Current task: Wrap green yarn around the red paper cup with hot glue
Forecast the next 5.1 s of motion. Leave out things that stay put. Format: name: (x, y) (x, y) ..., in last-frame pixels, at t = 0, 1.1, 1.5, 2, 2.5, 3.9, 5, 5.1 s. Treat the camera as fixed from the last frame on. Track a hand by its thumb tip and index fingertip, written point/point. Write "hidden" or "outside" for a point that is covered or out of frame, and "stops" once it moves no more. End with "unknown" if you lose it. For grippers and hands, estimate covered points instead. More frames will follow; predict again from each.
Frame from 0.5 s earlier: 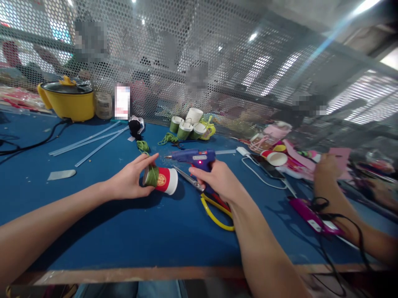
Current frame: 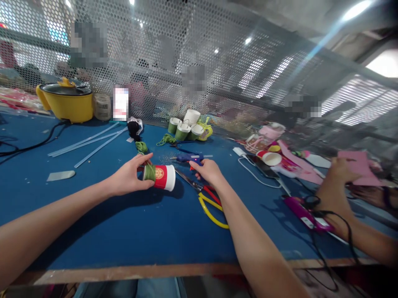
red paper cup wrapped with green yarn: (160, 176) (164, 186) (166, 188) (166, 187) (166, 187) (165, 185) (161, 181) (160, 180)
blue hot glue gun: (192, 161) (198, 167) stops
left hand: (154, 181)/(155, 155) (156, 190)/(160, 155) (158, 192)/(163, 156) (156, 193)/(164, 157) (157, 193)/(168, 157) (162, 193)/(161, 157) (161, 190)/(159, 157) (161, 187)/(158, 157)
right hand: (190, 163)/(196, 170) (164, 163)/(166, 166) (163, 164)/(165, 168) (161, 167)/(163, 170) stops

